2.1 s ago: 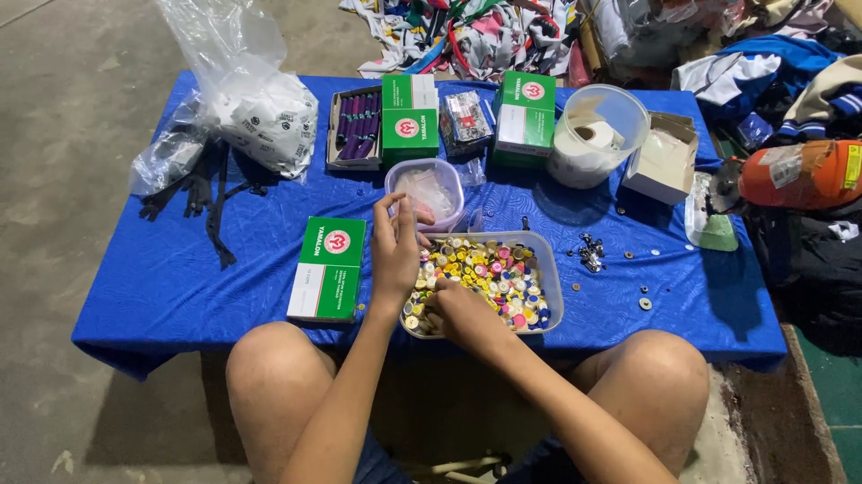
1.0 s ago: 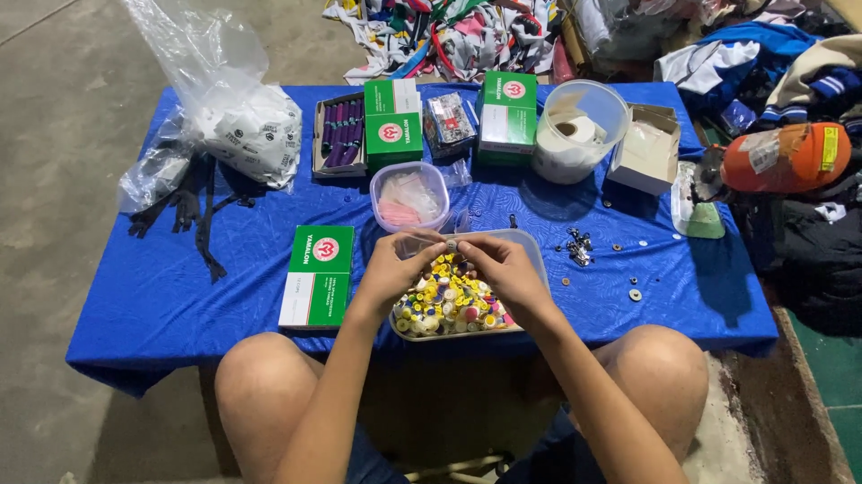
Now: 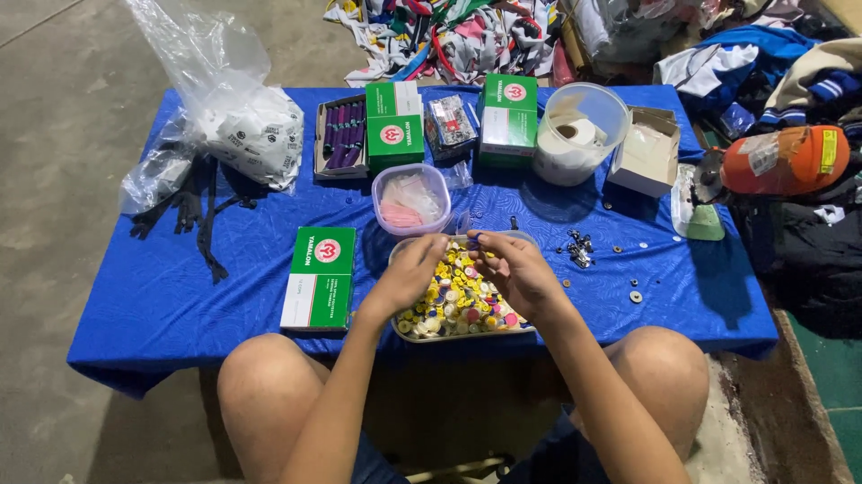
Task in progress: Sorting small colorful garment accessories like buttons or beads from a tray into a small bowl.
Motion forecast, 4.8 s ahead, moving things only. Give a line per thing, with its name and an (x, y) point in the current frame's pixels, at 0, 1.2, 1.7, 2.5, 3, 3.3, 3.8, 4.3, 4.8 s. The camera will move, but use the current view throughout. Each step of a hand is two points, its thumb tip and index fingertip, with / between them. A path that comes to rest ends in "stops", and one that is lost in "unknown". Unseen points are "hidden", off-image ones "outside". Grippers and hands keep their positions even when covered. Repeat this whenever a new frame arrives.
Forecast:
small clear plastic bag: (439, 250) (449, 254) (450, 261) (426, 255) (433, 269) (429, 265) (428, 277) (429, 279) (423, 260)
left hand: (446, 238)/(452, 243) (461, 273)/(462, 233) (471, 280)/(469, 241) (428, 267)/(428, 267) (441, 273)/(441, 272) (442, 269)/(442, 265) (429, 287)/(434, 272) (431, 294)/(431, 281) (443, 260)/(449, 252)
right hand: (478, 239)/(469, 235) (482, 250)/(456, 230) (488, 245)/(464, 220) (499, 282)/(505, 267) (483, 278)/(475, 289) (472, 281)/(453, 280) (463, 289)/(456, 285) (460, 285)/(456, 283) (463, 269)/(447, 258)

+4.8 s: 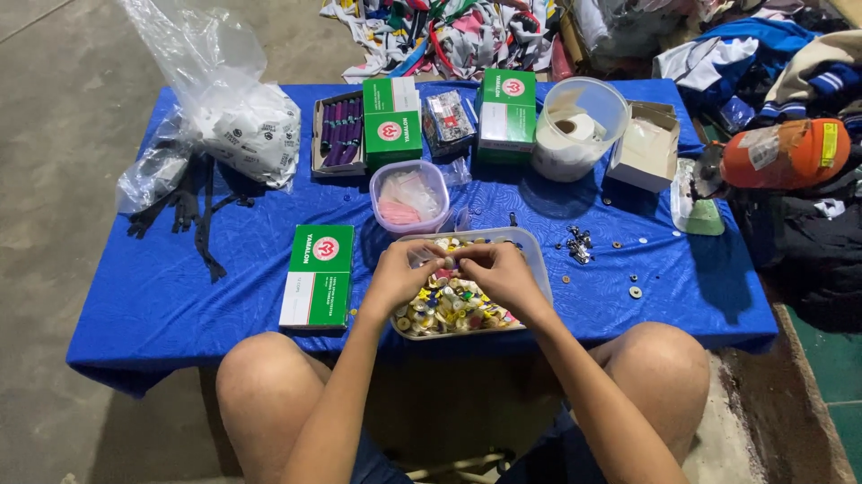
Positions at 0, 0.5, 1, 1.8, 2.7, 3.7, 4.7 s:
small clear plastic bag: (423, 257) (427, 257) (428, 256) (426, 276) (425, 256) (436, 262) (441, 268)
left hand: (443, 256)/(449, 248) (442, 255)/(444, 251) (445, 260)/(444, 255) (420, 293)/(420, 276) (445, 259)/(445, 258) (456, 282)/(452, 259) (462, 283)/(466, 266)
right hand: (463, 265)/(447, 255) (453, 257)/(444, 252) (450, 264)/(449, 256) (440, 309)/(436, 298) (455, 267)/(448, 257) (453, 262)/(448, 245) (451, 275)/(441, 265)

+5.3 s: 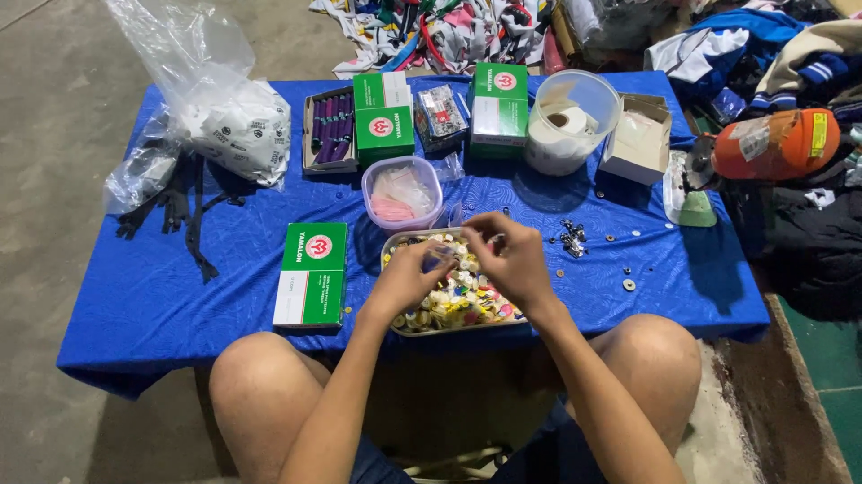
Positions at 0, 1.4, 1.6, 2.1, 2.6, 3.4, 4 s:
small clear plastic bag: (438, 258) (426, 259) (426, 260) (423, 260) (425, 248) stops
left hand: (454, 272)/(456, 261) (446, 260)/(436, 276) (445, 258)/(434, 274) (446, 260)/(436, 274) (451, 249)/(447, 250) (456, 250)/(448, 240) (453, 258)/(446, 245)
right hand: (462, 234)/(461, 229) (461, 269)/(454, 267) (451, 290)/(447, 280) (448, 295)/(439, 289) (455, 256)/(454, 243) (455, 245)/(455, 232) (454, 247)/(453, 234)

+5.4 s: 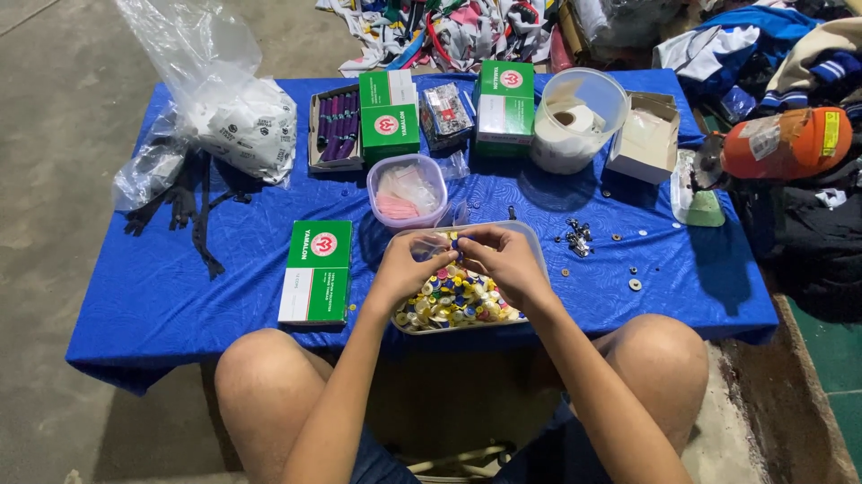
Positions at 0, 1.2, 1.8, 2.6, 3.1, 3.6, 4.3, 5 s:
small clear plastic bag: (430, 246) (439, 260) (437, 262) (434, 270) (435, 260) (428, 243) (432, 243) (411, 240)
blue snap button: hidden hidden hidden hidden hidden (457, 253) (452, 252) (440, 241)
left hand: (461, 256)/(453, 242) (447, 275)/(457, 245) (455, 273)/(460, 252) (433, 287)/(428, 267) (439, 269)/(435, 269) (446, 261)/(439, 249) (448, 256)/(448, 252) (444, 230)/(445, 238)
right hand: (454, 242)/(456, 232) (445, 255)/(437, 240) (449, 260)/(440, 252) (457, 296)/(447, 286) (453, 274)/(449, 267) (461, 257)/(457, 250) (456, 257)/(449, 248) (447, 247)/(443, 233)

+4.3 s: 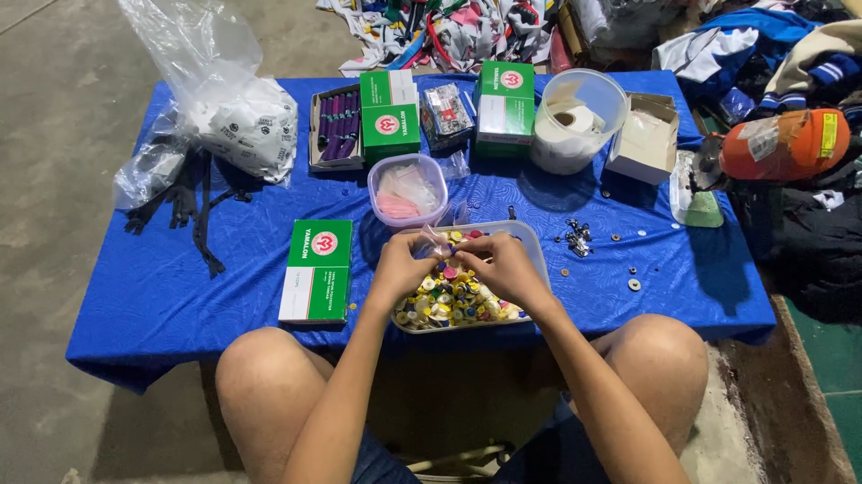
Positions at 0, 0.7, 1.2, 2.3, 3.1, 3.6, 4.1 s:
small clear plastic bag: (432, 242) (411, 239) (406, 234) (429, 260) (438, 263) (426, 242) (419, 241)
left hand: (449, 255)/(449, 251) (445, 230)/(445, 238) (423, 230)/(432, 238) (437, 275)/(432, 263) (445, 272)/(443, 270) (452, 247)/(447, 254) (454, 241)/(457, 244)
right hand: (457, 256)/(450, 247) (448, 246)/(444, 232) (467, 286)/(460, 282) (463, 266)/(465, 265) (462, 277)/(464, 272) (465, 253)/(457, 243) (464, 249)/(455, 235)

